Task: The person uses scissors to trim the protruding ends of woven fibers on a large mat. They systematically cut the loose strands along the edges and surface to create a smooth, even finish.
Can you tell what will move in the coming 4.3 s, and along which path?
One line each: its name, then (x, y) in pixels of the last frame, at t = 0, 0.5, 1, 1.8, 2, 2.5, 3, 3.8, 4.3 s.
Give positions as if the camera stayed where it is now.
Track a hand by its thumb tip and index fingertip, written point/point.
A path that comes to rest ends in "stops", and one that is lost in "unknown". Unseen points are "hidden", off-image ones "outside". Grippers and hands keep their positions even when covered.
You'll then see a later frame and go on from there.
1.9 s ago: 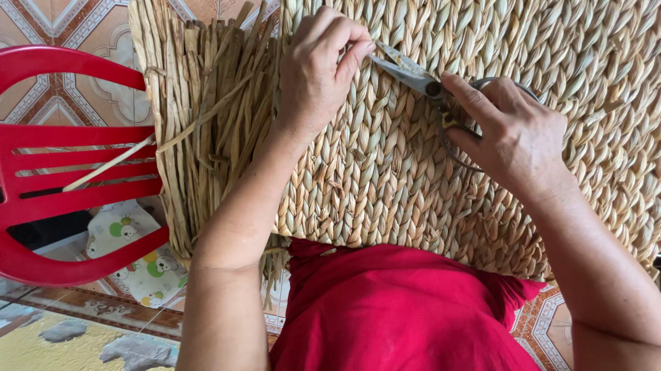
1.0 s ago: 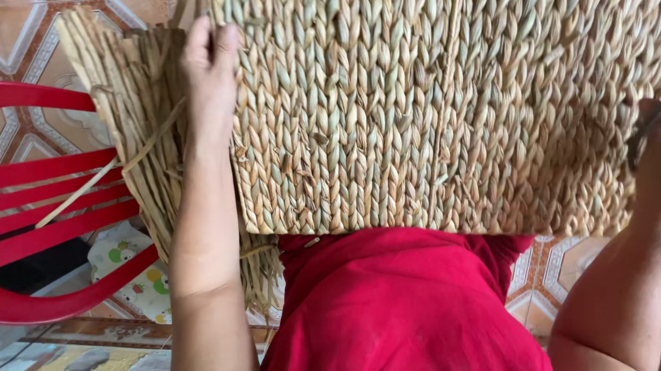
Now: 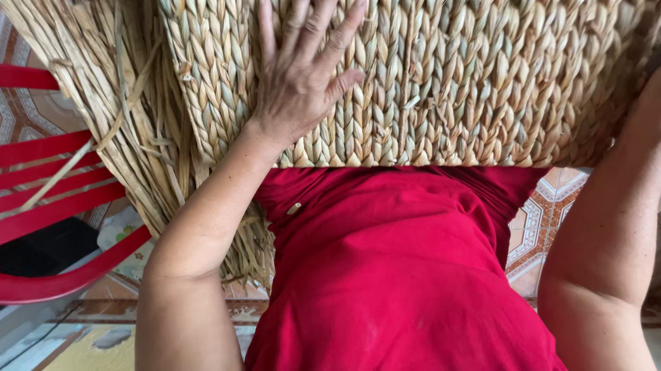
woven fiber mat: (403, 46) (388, 37) (385, 24) outside outside outside outside outside outside
left hand: (367, 77)/(365, 10) (360, 117)/(354, 47) (437, 173)/(475, 94) outside outside outside outside outside outside
right hand: (638, 36)/(647, 22) outside outside outside outside outside outside outside outside

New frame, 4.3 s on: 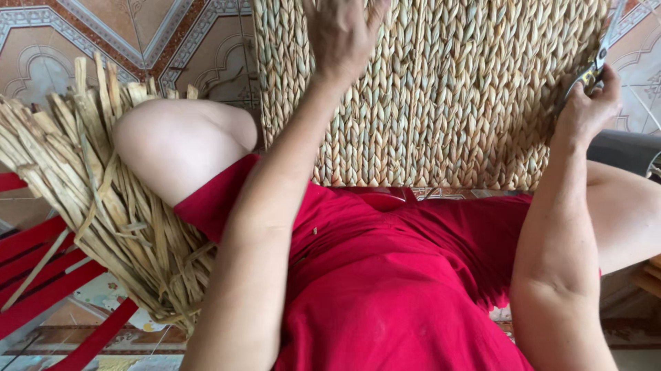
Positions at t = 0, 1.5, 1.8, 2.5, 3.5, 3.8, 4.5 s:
woven fiber mat: (423, 72) (425, 86) (425, 86) (425, 86) (425, 86) (425, 86) (414, 75)
metal scissors: (597, 62) (422, 135) (418, 135) (455, 114) outside outside hidden
left hand: (387, 11)/outside (379, 95)/(373, 96) (387, 92)/(385, 98) (370, 47)/(332, 4) (294, 34)/(282, 1) (280, 34)/(265, 18) (262, 47)/(264, 41)
right hand: (579, 85)/(599, 64) (428, 162)/(434, 129) (422, 163)/(429, 130) (447, 140)/(465, 112) outside outside (456, 79)/(578, 51)

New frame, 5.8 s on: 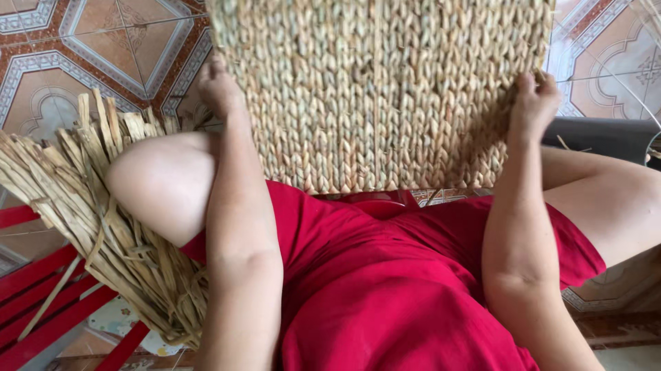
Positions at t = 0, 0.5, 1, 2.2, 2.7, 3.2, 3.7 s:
woven fiber mat: (382, 82) (370, 88) (375, 87) (354, 87) (354, 79) (361, 71) (442, 10)
left hand: (216, 63)/(227, 68) (206, 69)/(209, 73) (212, 67)/(207, 73) (193, 65)/(199, 70) (190, 66)/(198, 71) (197, 46)/(206, 55) outside
right hand: (525, 77)/(530, 77) (561, 36)/(638, 4) (442, 31)/outside (377, 55)/outside (417, 95)/(460, 55) (523, 69)/(516, 67) outside

